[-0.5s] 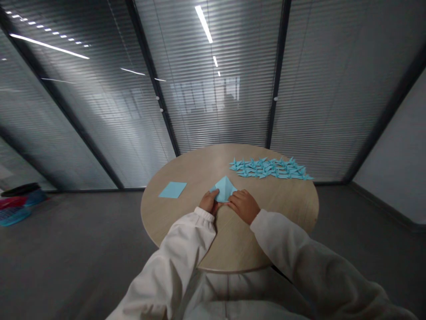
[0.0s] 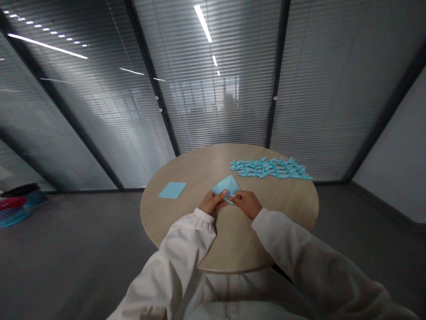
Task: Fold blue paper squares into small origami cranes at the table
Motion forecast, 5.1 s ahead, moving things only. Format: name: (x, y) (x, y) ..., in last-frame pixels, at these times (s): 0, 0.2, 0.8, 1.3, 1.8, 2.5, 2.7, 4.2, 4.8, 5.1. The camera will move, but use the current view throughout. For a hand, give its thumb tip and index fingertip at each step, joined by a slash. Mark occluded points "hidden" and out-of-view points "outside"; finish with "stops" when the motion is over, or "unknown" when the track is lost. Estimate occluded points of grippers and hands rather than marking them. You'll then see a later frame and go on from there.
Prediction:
left hand: (228, 192)/(226, 192) (230, 197)/(224, 199) (227, 194)/(218, 197) (226, 193)/(221, 194) (219, 188)/(217, 190) (216, 186)/(216, 188) (216, 186)/(215, 189) (228, 193)/(224, 201) (231, 196)/(225, 202) (232, 196)/(228, 203)
right hand: (229, 197)/(235, 205) (229, 197)/(235, 202) (230, 197)/(232, 189) (230, 198)/(231, 196) (230, 197)/(232, 195) (230, 198)/(231, 196) (230, 198)/(230, 195) (231, 198)/(231, 198) stops

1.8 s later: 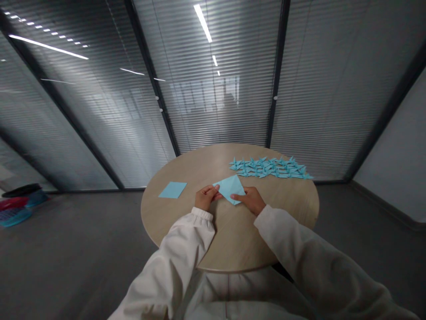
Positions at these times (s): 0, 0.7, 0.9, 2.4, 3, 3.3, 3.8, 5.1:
left hand: (220, 187)/(218, 189) (217, 186)/(216, 188) (216, 185)/(215, 189) (229, 193)/(224, 200) (231, 195)/(226, 201) (233, 195)/(228, 202) (233, 195)/(232, 202) (224, 186)/(226, 189)

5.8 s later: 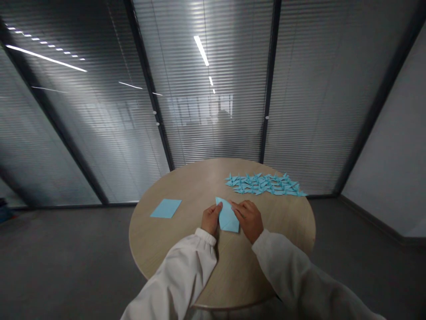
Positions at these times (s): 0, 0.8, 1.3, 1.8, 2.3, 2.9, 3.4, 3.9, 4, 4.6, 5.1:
left hand: (224, 203)/(226, 211) (227, 202)/(229, 203) (231, 206)/(231, 202) (231, 208)/(229, 204) (232, 209)/(230, 205) (232, 208)/(231, 205) (229, 205)/(228, 207) (223, 201)/(223, 205) (223, 201)/(223, 203) (221, 199)/(220, 198) (227, 205)/(224, 207)
right hand: (235, 209)/(229, 201) (234, 215)/(223, 210) (231, 208)/(230, 213) (231, 212)/(231, 216) (230, 214)/(231, 215) (229, 216)/(231, 218) (228, 219)/(229, 220) (227, 222)/(228, 222) (227, 222)/(228, 222) (227, 222)/(229, 223) (228, 218)/(230, 220)

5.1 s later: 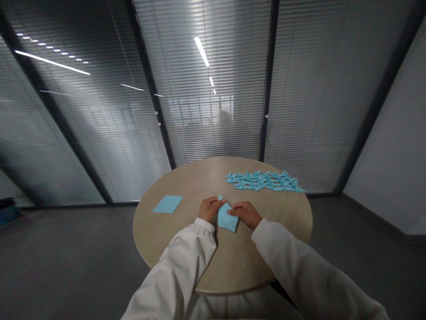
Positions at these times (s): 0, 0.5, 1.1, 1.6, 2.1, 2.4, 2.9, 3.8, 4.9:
partly folded blue origami paper: (227, 216) (228, 220) (225, 216) (221, 209) (232, 205) (232, 204) (229, 205) stops
left hand: (227, 200)/(224, 202) (230, 206)/(227, 207) (225, 199)/(221, 204) (219, 195)/(216, 200) (226, 203)/(218, 186) (226, 204)/(224, 196) (222, 199)/(220, 201) (226, 200)/(226, 204) (223, 202)/(228, 199)
right hand: (228, 212)/(229, 215) (228, 210)/(231, 216) (228, 209)/(229, 214) (229, 208)/(231, 215) (239, 197)/(234, 197) (239, 196)/(237, 194) (237, 201)/(233, 195) (235, 203)/(231, 201) (234, 200)/(232, 195)

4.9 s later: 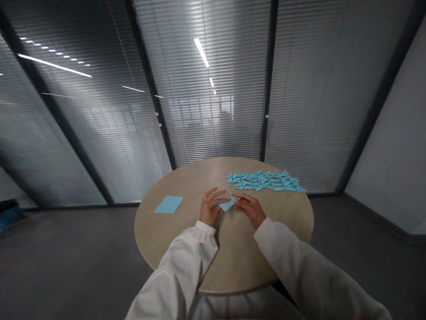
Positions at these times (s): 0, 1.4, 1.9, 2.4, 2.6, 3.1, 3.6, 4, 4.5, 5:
left hand: (224, 203)/(229, 200) (229, 206)/(230, 194) (228, 204)/(228, 202) (229, 205)/(222, 189) (228, 206)/(221, 187) (227, 205)/(222, 187) (225, 201)/(224, 190) (228, 203)/(226, 191) (229, 203)/(227, 193) (232, 206)/(232, 200)

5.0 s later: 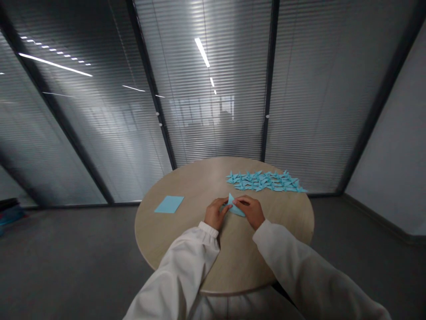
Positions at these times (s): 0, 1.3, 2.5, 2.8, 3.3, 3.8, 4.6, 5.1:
left hand: (233, 206)/(232, 200) (226, 199)/(226, 194) (228, 201)/(227, 194) (230, 201)/(229, 197) (229, 202)/(226, 194) (230, 203)/(227, 194) (227, 200)/(228, 196) (232, 208)/(233, 202)
right hand: (235, 202)/(233, 202) (239, 201)/(238, 191) (235, 202)/(236, 199) (234, 204)/(234, 202) (234, 205)/(234, 203) (234, 205)/(233, 203) (240, 199)/(239, 196) (238, 199)/(239, 189)

